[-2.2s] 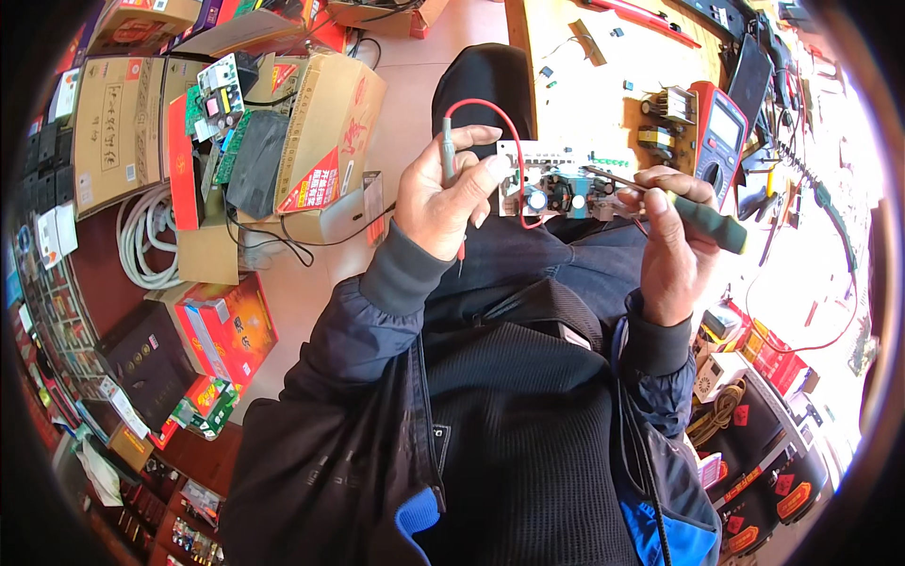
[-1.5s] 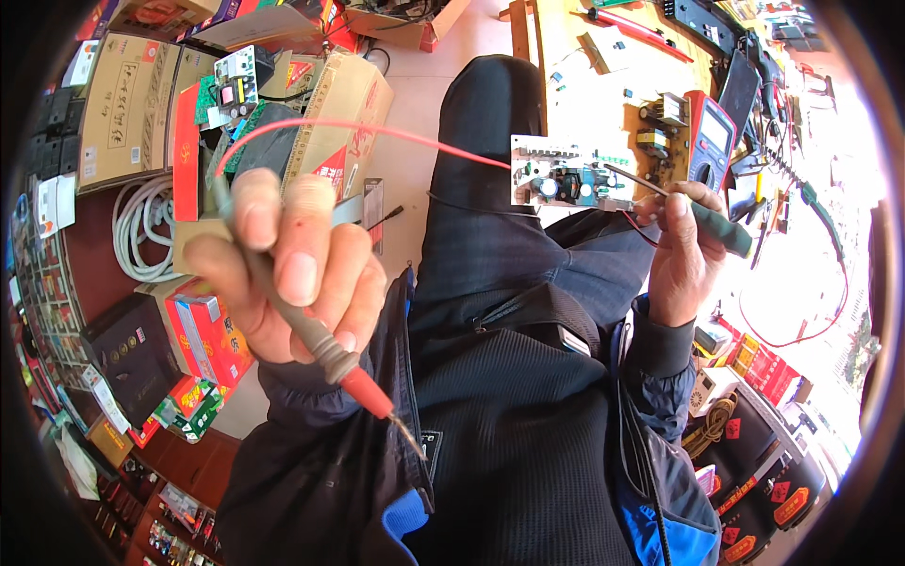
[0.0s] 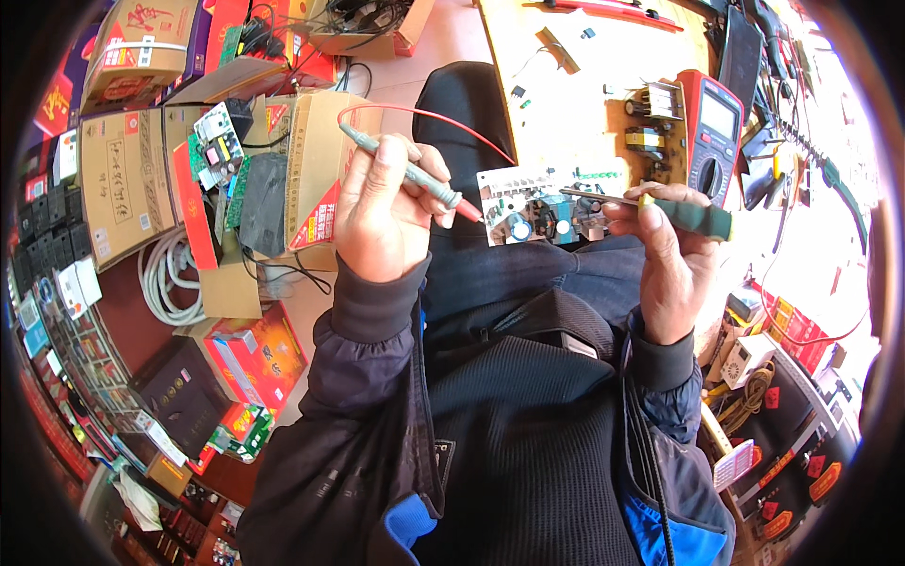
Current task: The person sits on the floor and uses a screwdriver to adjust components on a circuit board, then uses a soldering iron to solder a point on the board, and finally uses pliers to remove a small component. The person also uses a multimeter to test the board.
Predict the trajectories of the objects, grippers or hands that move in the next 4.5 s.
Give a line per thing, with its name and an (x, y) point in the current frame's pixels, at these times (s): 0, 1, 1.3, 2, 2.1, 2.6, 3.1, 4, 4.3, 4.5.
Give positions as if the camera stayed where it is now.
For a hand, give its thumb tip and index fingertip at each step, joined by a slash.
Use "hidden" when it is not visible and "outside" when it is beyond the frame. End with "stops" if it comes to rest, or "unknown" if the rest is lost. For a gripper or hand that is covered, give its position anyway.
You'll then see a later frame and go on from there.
green and yellow screwdriver: (659, 209) (691, 234) (679, 236) (671, 235) (670, 233) (659, 218) (639, 194) (639, 199) stops
grey and red multimeter probe: (416, 175) (392, 207) (437, 244) (430, 257) (434, 259) (451, 256) (453, 267) (474, 286) stops
left hand: (379, 145)/(410, 156) (388, 176)/(407, 184) (446, 239)/(442, 252) (434, 242)/(422, 244) (435, 240)/(424, 243) (440, 236)/(430, 246) (444, 235)/(426, 226) (504, 212)/(498, 165) (527, 200)/(530, 158) (524, 197)/(530, 160)
right hand: (653, 210)/(653, 186) (684, 231)/(684, 212) (661, 236)/(670, 218) (661, 244)/(680, 220) (663, 244)/(683, 220) (678, 228)/(685, 201) (656, 196)/(670, 169) (660, 205)/(676, 179) (660, 208)/(674, 183) (657, 210)/(671, 186)

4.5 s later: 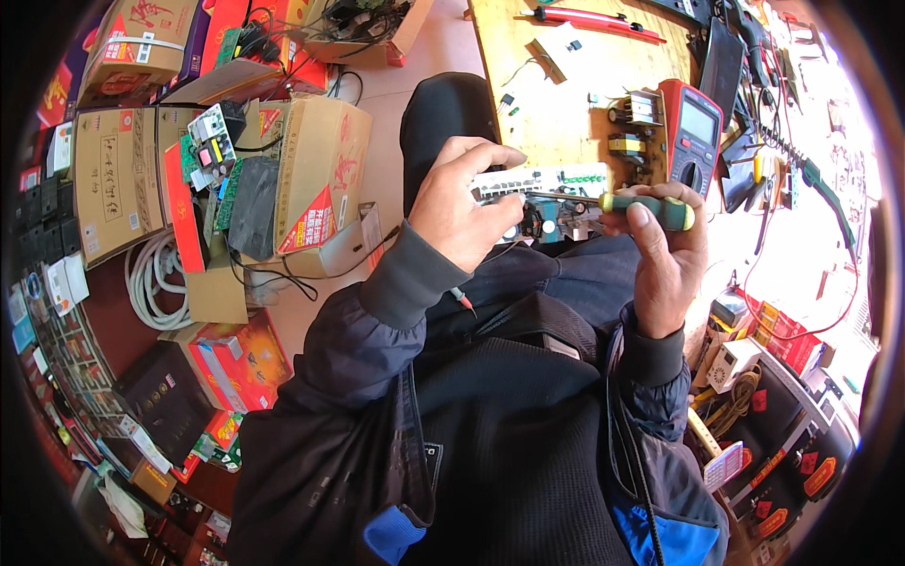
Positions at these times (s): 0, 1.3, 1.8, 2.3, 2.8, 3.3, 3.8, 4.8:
left hand: (511, 201)/(517, 165) (495, 203)/(502, 173) (484, 204)/(497, 174) (489, 205)/(502, 178) (493, 208)/(503, 181) (492, 207)/(503, 181) (494, 206)/(502, 182) (484, 204)/(494, 183)
right hand: (639, 211)/(652, 188) (623, 231)/(638, 201) stops

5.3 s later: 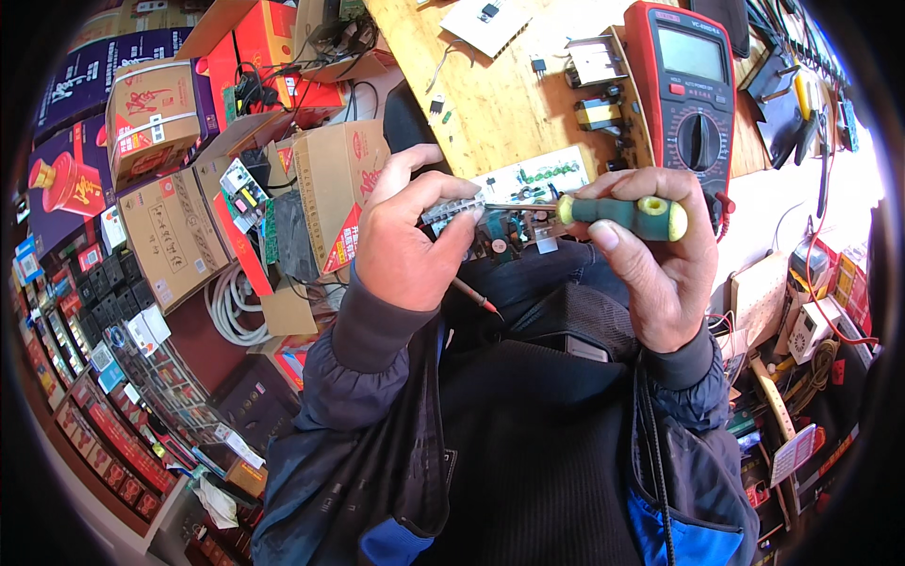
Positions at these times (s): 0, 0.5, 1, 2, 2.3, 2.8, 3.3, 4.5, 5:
green and yellow screwdriver: (583, 211) (586, 209) (595, 205) (662, 174) (692, 189) (645, 242) (611, 232) (585, 223) (583, 220)
white circuit board with heatsink and blue capacitor: (515, 207) (517, 205) (519, 207) (522, 206) (520, 208) (520, 215) (512, 213) (498, 214) (498, 213)
left hand: (461, 215)/(466, 191) (459, 218)/(466, 192) (468, 216)/(474, 186) (488, 204)/(483, 171) (485, 206)/(483, 180) (475, 220)/(471, 197) (467, 220)/(461, 195) (443, 226)/(453, 203) (447, 225)/(453, 203)
right hand: (601, 230)/(618, 189) (605, 233)/(625, 190) (614, 223)/(635, 182) (698, 180)/(708, 143) (731, 211)/(757, 172) (661, 269)/(710, 240) (618, 253)/(666, 215) (586, 240)/(613, 195) (586, 239)/(612, 193)

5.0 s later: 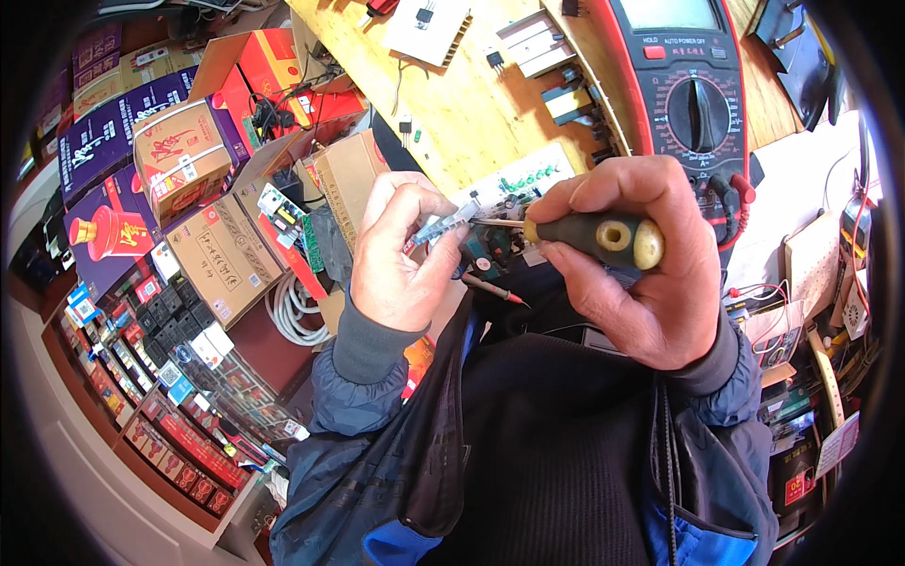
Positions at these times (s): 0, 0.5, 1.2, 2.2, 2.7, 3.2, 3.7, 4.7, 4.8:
green and yellow screwdriver: (560, 232) (560, 234) (558, 234) (561, 225) (563, 224) (576, 230) (654, 184) (617, 195) (602, 197)
white circuit board with heatsink and blue capacitor: (498, 216) (498, 217) (499, 218) (513, 215) (510, 216) (516, 214) (509, 217) (528, 200) (531, 199)
left hand: (449, 235)/(448, 215) (448, 236)/(450, 216) (454, 233)/(447, 216) (461, 222)/(453, 205) (458, 223)/(454, 204) (465, 216)/(456, 198) (461, 226)/(462, 195) (492, 194)/(489, 165) (494, 191)/(491, 161)
right hand: (571, 249)/(587, 199) (570, 251)/(586, 200) (569, 253)/(589, 200) (579, 239)/(606, 186) (582, 238)/(610, 182) (595, 249)/(635, 198) (663, 209)/(711, 126) (596, 186)/(607, 162) (579, 190)/(589, 160)

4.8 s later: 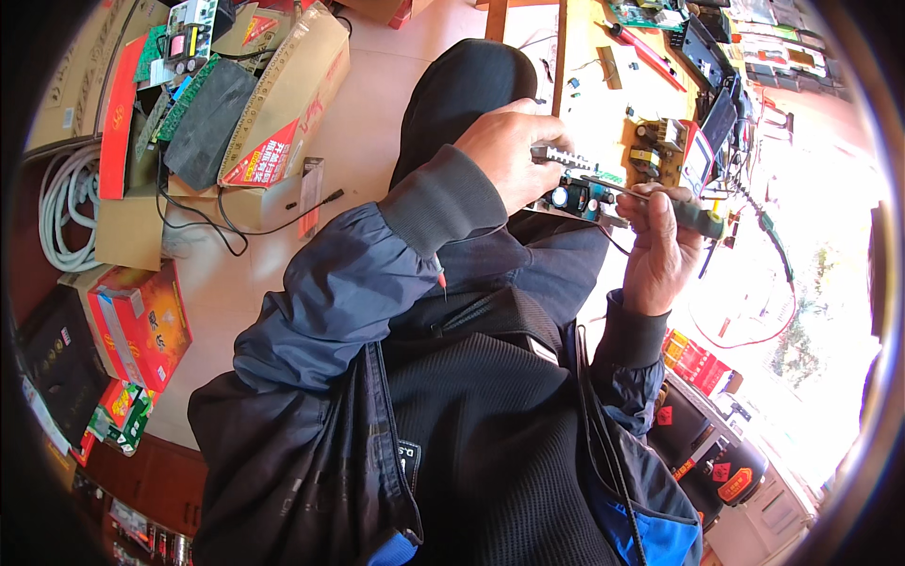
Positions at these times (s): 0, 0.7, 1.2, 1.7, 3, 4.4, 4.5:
green and yellow screwdriver: (665, 208) (661, 197) (675, 210) (688, 231) stops
white circuit board with heatsink and blue capacitor: (581, 188) (576, 190) (588, 184) (597, 190) (629, 202) stops
left hand: (550, 166)/(562, 147) (563, 170)/(569, 154) (578, 161)/(581, 142) (587, 173)/(590, 158) (617, 233)/(639, 170) (617, 227)/(646, 174) (619, 226)/(648, 175)
right hand: (661, 199)/(662, 190) (652, 186)/(653, 169) (669, 201)/(677, 191) (676, 216)/(685, 208) (671, 215)/(678, 208) (660, 218)/(677, 210) (661, 218)/(678, 210)

